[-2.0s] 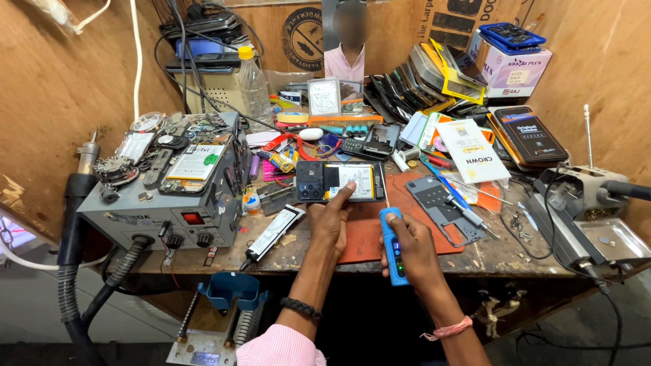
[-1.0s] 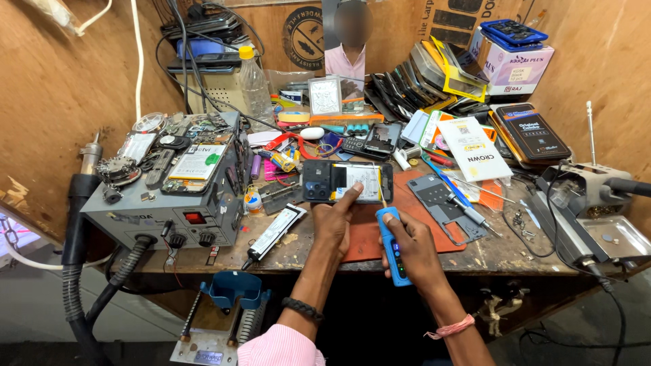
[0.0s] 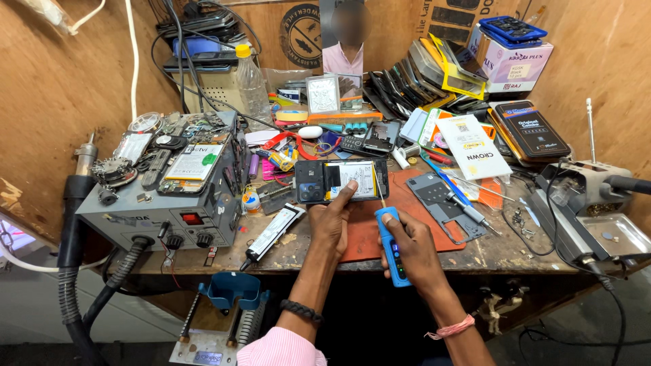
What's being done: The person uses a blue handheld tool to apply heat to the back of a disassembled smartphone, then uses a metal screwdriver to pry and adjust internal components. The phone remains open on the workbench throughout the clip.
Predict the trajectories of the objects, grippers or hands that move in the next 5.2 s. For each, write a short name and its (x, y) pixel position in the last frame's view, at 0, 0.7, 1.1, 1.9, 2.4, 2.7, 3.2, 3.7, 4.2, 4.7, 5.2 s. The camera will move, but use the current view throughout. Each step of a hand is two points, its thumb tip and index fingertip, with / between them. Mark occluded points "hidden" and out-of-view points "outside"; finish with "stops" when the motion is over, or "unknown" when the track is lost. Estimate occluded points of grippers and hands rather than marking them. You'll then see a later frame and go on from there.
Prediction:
opened black smartphone with exposed battery: (342, 181) (345, 181) (347, 182) (352, 182) (357, 182) (361, 182) stops
left hand: (352, 186)/(344, 176) (355, 187)/(349, 177) (358, 188)/(350, 178) (363, 189)/(361, 181) (363, 193)/(362, 184) (355, 193)/(363, 190) stops
right hand: (386, 215)/(381, 233) (384, 216)/(376, 230) (381, 218)/(376, 232) (379, 220)/(373, 225) (381, 221)/(374, 228) (377, 223)/(370, 226) stops

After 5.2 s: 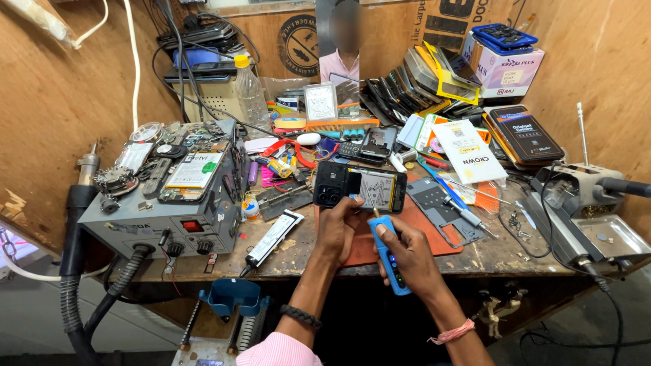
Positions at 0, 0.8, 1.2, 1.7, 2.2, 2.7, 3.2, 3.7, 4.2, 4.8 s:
opened black smartphone with exposed battery: (360, 187) (356, 186) (354, 186) (357, 188) (350, 187) (338, 184) stops
left hand: (356, 199)/(365, 195) (353, 197)/(360, 194) (351, 198)/(360, 193) (354, 199)/(363, 199) (347, 198)/(357, 192) (335, 195)/(341, 190) (332, 194)/(337, 184) (333, 194)/(339, 186) stops
right hand: (380, 227)/(370, 228) (379, 227)/(368, 230) (380, 227)/(369, 229) (378, 229)/(368, 231) (380, 226)/(371, 233) (390, 221)/(381, 236) (388, 221)/(377, 230) stops

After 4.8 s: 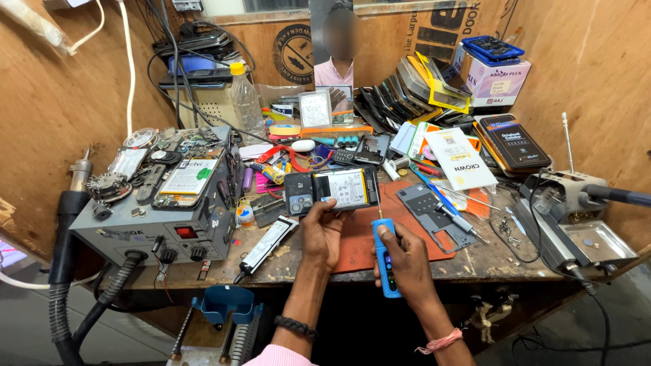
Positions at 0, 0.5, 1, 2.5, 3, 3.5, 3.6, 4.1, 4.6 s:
opened black smartphone with exposed battery: (332, 190) (334, 190) (333, 190) (310, 183) (311, 184) (313, 184) (313, 184) (319, 184) (330, 187)
left hand: (330, 201)/(337, 197) (331, 201)/(339, 196) (331, 200)/(339, 196) (310, 192)/(308, 177) (310, 191)/(309, 176) (313, 192)/(312, 178) (313, 192)/(313, 179) (321, 193)/(323, 180) (329, 194)/(336, 185)

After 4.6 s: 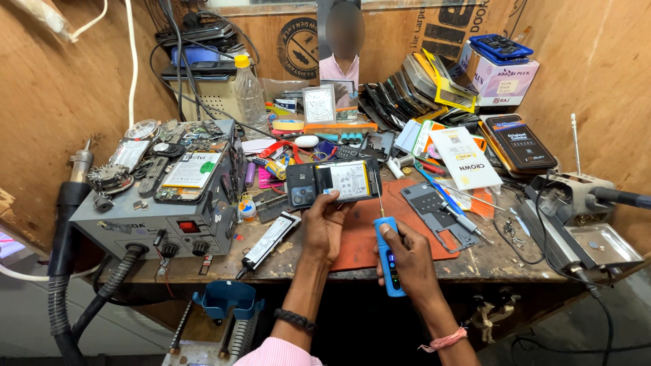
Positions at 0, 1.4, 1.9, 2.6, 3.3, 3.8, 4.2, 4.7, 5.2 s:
opened black smartphone with exposed battery: (334, 183) (347, 214) (356, 224) stops
blue handheld tool with metal rod: (390, 256) (411, 256) (400, 268) (441, 299) (409, 227) (474, 183) (422, 243) (419, 228) (420, 217)
left hand: (333, 190)/(340, 181) (343, 209)/(345, 204) (350, 220)/(328, 214) (353, 308)/(341, 300) (349, 291)/(335, 320) (320, 294)/(319, 308) (327, 256)/(322, 268) (320, 228)/(321, 216) (330, 226)/(326, 213)
right hand: (384, 225)/(375, 240) (427, 221)/(399, 214) (398, 237)/(380, 231) (433, 305)/(425, 278) (394, 205)/(393, 203) (453, 167)/(466, 172) (403, 238)/(413, 230) (398, 223)/(412, 219) (401, 225)/(422, 208)

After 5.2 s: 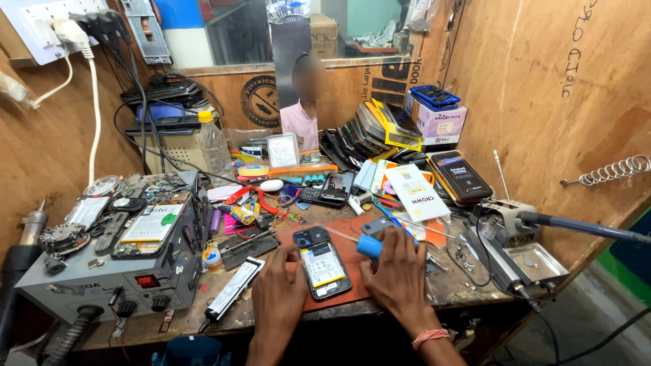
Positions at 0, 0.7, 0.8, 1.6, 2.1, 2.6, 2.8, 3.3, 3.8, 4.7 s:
opened black smartphone with exposed battery: (321, 262) (323, 252) (322, 251) (317, 261) (329, 269) (339, 278) (334, 276) (336, 280) (314, 285) (329, 282)
blue handheld tool with metal rod: (379, 250) (369, 241) (373, 247) (373, 247) (373, 247) (373, 247) (373, 247) (358, 238) (341, 214) (341, 214)
metal precision screwdriver: (429, 258) (429, 258) (429, 258) (429, 258) (429, 258) (426, 255) (418, 246) (396, 224) (358, 228) (301, 259)
left hand: (298, 266)/(294, 253) (350, 266)/(287, 232) (349, 266)/(286, 231) (304, 242)/(309, 205) (290, 279)/(294, 229) (321, 294)/(330, 240) (322, 297)/(320, 241) (329, 315)/(326, 270) (358, 346)/(356, 327) (326, 330)/(317, 306)
right hand: (367, 259)/(383, 241) (357, 253)/(364, 243) (355, 260)/(358, 251) (299, 295)/(345, 244) (345, 300)/(343, 240) (426, 256)/(433, 251) (423, 246)/(434, 242) (361, 247)/(369, 224) (343, 235)/(367, 224) (294, 271)/(314, 233)

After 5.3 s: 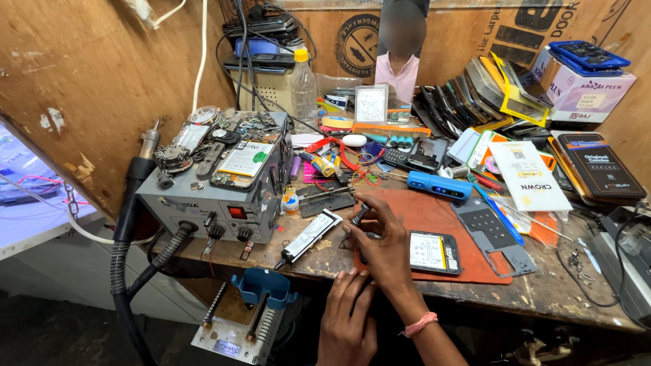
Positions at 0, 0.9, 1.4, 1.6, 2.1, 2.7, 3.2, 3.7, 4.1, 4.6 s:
metal precision screwdriver: (357, 219) (450, 205) (420, 201) (420, 202) (422, 206) (423, 205) (419, 203) (402, 203) stops
left hand: (365, 312)/(370, 281) (400, 259)/(396, 249) (393, 253)/(387, 236) (393, 254)/(388, 236) (397, 253)/(383, 221) (397, 253)/(384, 223) (397, 254)/(386, 224) (397, 253)/(386, 223) (396, 254)/(386, 223) (398, 263)/(367, 203)
right hand: (344, 228)/(355, 196) (446, 210)/(469, 186) (416, 201)/(435, 179) (415, 203)/(433, 180) (417, 205)/(436, 182) (416, 205)/(437, 184) (409, 206)/(430, 176) (389, 205)/(395, 172) stops

